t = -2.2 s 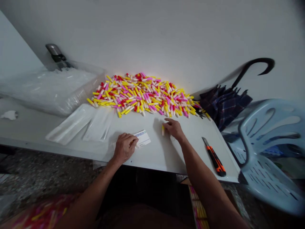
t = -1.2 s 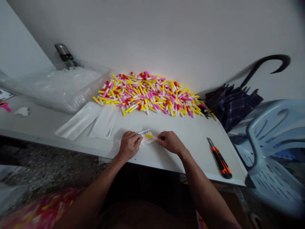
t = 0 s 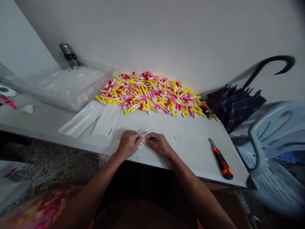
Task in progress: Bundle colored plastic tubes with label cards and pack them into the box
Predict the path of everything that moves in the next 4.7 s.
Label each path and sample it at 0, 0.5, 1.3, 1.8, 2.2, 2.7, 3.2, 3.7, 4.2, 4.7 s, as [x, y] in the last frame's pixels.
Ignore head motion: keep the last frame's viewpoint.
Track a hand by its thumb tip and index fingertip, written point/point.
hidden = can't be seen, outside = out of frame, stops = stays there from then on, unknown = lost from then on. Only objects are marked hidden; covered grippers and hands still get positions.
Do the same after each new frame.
red and white plastic tube: hidden hidden hidden hidden hidden [141, 106] [163, 111] [167, 128] [154, 137] [148, 140]
right hand: [147, 141]/[146, 140] [146, 142]/[144, 137] [144, 147]/[142, 131] [144, 144]/[143, 128] [150, 124]/[150, 120] [139, 108]/[142, 104] [162, 108]/[161, 109] [167, 131]/[169, 131] [158, 138]/[159, 142] [153, 140]/[150, 141]

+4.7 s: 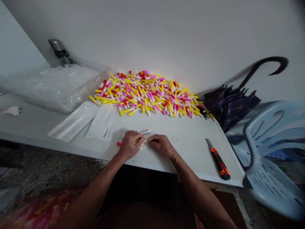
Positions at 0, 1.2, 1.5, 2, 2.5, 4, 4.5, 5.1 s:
red and white plastic tube: hidden hidden hidden hidden [166, 111] [146, 143] [145, 144] hidden
right hand: [150, 142]/[148, 143] [147, 152]/[144, 136] [147, 150]/[146, 131] [155, 134]/[153, 127] [166, 110]/[166, 111] [151, 144]/[150, 144] [149, 148]/[147, 136] [154, 138]/[158, 129]

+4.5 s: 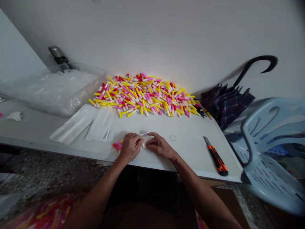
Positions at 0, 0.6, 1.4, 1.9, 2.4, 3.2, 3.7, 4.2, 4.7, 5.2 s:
white printed label card: [146, 137] [145, 136] [150, 137] [157, 131] [186, 132] stops
clear plastic bag of colored tubes: [127, 147] [126, 148] [133, 148] [133, 148] [133, 150] [190, 187] outside [231, 213] [253, 227] [247, 224]
left hand: [143, 139]/[143, 142] [142, 137]/[142, 140] [149, 140]/[145, 142] [147, 141]/[143, 140] [148, 139]/[142, 141] [206, 167]/[199, 171] [176, 152]/[172, 150] [175, 153]/[172, 152] [174, 153]/[171, 151] [183, 161]/[179, 155]
right hand: [148, 147]/[146, 136] [151, 137]/[156, 128] [153, 135]/[154, 138] [168, 124]/[168, 125] [176, 134]/[174, 134] [218, 181]/[209, 180] outside outside outside outside

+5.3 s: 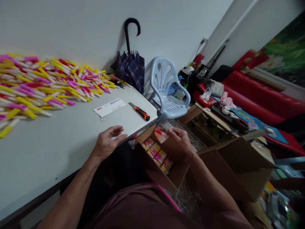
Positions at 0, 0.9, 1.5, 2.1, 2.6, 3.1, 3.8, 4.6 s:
clear plastic bag of colored tubes: [161, 135] [125, 161] [124, 170] [118, 166] [120, 171] [116, 173] [126, 181] [128, 178]
left hand: [127, 135]/[123, 128] [122, 143]/[123, 144] [117, 154]/[118, 153] [110, 150]/[109, 151] [113, 154]/[114, 153] [112, 158]/[114, 158] [119, 165]/[121, 161] [122, 171]/[118, 169]
right hand: [168, 131]/[167, 136] [131, 139]/[133, 145] [126, 149]/[126, 156] [124, 166]/[123, 173] [120, 149]/[120, 156] [117, 157]/[117, 162] [125, 162]/[123, 161] [134, 164]/[130, 169]

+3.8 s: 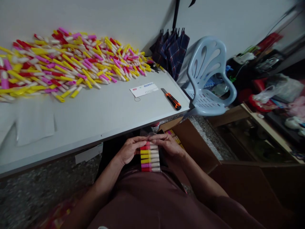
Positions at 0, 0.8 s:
left hand: [147, 142]/[147, 139] [148, 148]/[144, 145]
right hand: [152, 141]/[149, 140] [160, 146]/[155, 149]

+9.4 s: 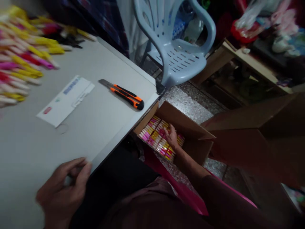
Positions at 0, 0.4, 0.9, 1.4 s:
right hand: [167, 128]/[169, 123] [117, 139]/[122, 120] [85, 144]/[91, 132] [88, 145]/[90, 136]

